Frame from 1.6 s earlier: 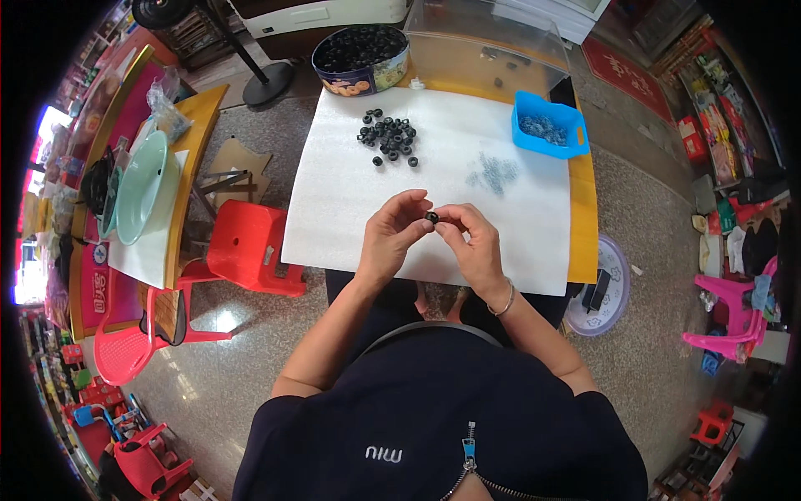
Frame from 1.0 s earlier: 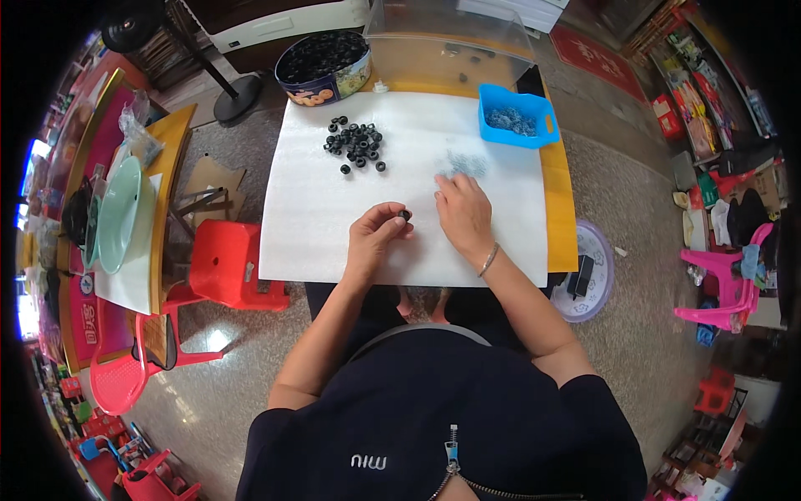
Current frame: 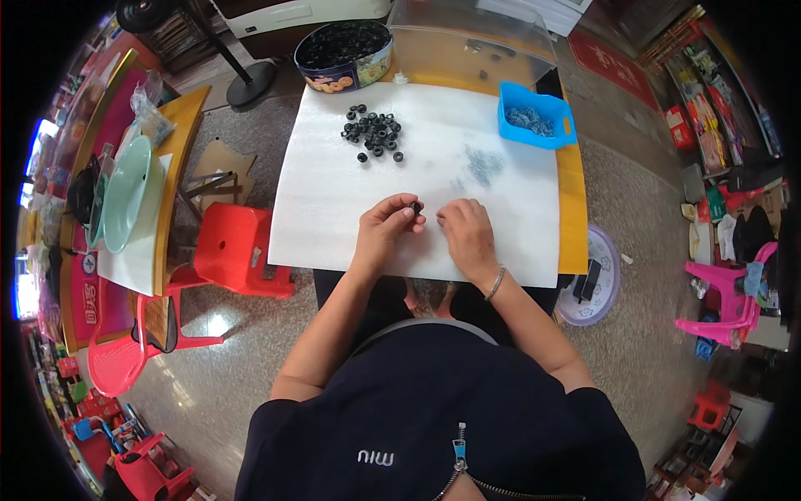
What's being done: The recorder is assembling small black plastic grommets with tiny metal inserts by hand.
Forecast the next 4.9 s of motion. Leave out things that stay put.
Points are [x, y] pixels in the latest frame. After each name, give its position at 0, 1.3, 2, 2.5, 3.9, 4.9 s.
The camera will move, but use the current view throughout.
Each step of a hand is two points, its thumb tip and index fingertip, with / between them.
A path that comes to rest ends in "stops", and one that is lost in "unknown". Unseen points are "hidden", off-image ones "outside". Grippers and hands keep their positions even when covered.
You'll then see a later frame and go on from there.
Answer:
right hand: [444, 218]/[444, 214] [397, 117]/[397, 116] [413, 149]/[408, 145] [424, 205]/[418, 197] [431, 221]/[427, 213] [430, 216]/[429, 208]

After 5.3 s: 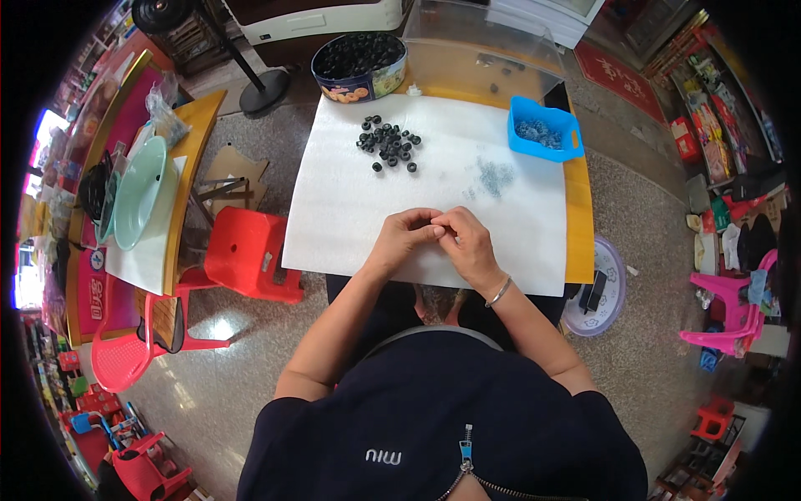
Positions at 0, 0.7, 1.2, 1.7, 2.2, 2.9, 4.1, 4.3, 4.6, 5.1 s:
small black plastic grommet: hidden hidden hidden [445, 226] [442, 224] [443, 228] [437, 231] [437, 227] [438, 222] [460, 198]
left hand: [441, 229]/[442, 218] [452, 233]/[462, 228] [437, 230]/[450, 235] [437, 229]/[446, 218] [439, 232]/[442, 217] [437, 233]/[441, 220] [429, 222]/[440, 218] [430, 222]/[443, 219] [429, 217]/[444, 204] [434, 225]/[437, 207]
right hand: [442, 230]/[441, 223] [459, 230]/[443, 220] [448, 245]/[443, 231] [457, 229]/[455, 219] [454, 226]/[456, 222] [447, 234]/[458, 229] [452, 230]/[449, 213] [443, 232]/[440, 211] [450, 233]/[456, 201] [470, 202]/[468, 191]

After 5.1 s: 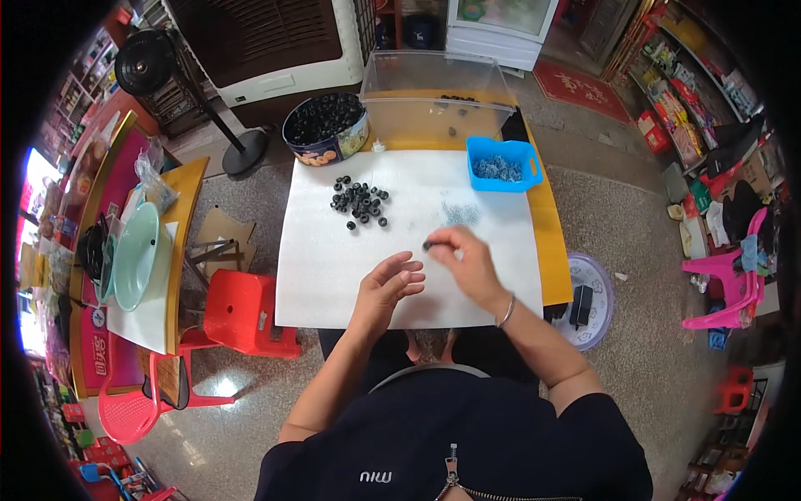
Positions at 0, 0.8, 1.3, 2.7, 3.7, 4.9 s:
small black plastic grommet: hidden hidden hidden [386, 231] [369, 264] [374, 263]
left hand: [406, 274]/[409, 256] [340, 224]/[343, 221] [346, 183]/[344, 180] [380, 225]/[383, 219] [365, 267]/[367, 257] [370, 267]/[372, 257]
right hand: [436, 247]/[433, 238] [430, 271]/[428, 269] [431, 285]/[429, 282] [432, 286]/[429, 282] [406, 206]/[403, 206] [415, 224]/[414, 223]

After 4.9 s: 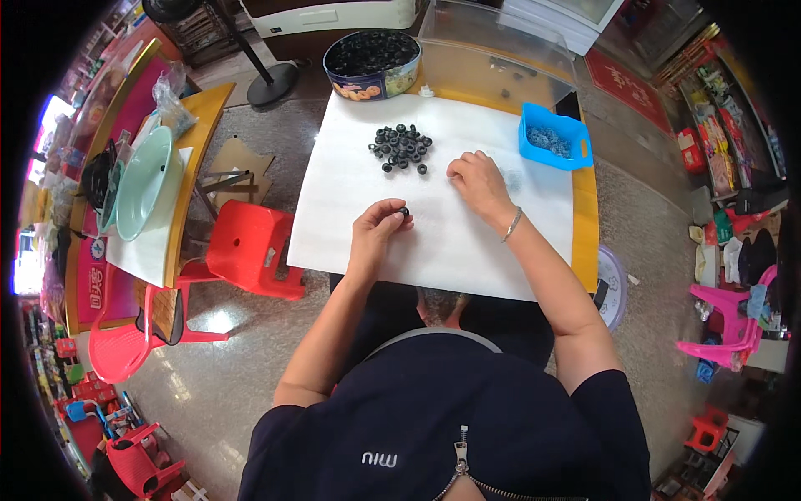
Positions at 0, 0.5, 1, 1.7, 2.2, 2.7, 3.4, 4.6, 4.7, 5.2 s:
small black plastic grommet: [404, 212] [429, 215] [422, 218] [409, 220] [410, 207] [441, 215] [443, 222] hidden hidden hidden
left hand: [399, 215]/[403, 205] [421, 218]/[427, 207] [417, 220]/[424, 211] [403, 221]/[406, 210] [402, 210]/[406, 198] [430, 218]/[433, 204] [437, 224]/[439, 211] [447, 232]/[457, 228] [448, 231]/[459, 228] [453, 233]/[464, 229]
right hand: [454, 179]/[453, 177] [443, 219]/[447, 217] [431, 220]/[438, 216] [372, 144]/[372, 144] [432, 193]/[427, 186] [453, 226]/[454, 213] [458, 231]/[458, 222] [456, 244]/[448, 225] [458, 243]/[449, 223] [462, 242]/[456, 227]

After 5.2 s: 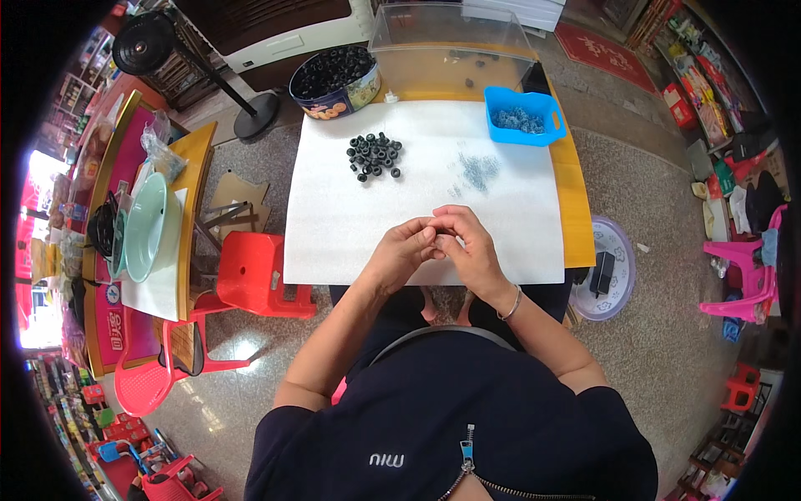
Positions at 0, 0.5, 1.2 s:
left hand: [432, 228]/[444, 223] [451, 226]/[464, 227] [428, 214]/[447, 225]
right hand: [441, 236]/[433, 221] [453, 219]/[441, 219] [447, 229]/[441, 218]

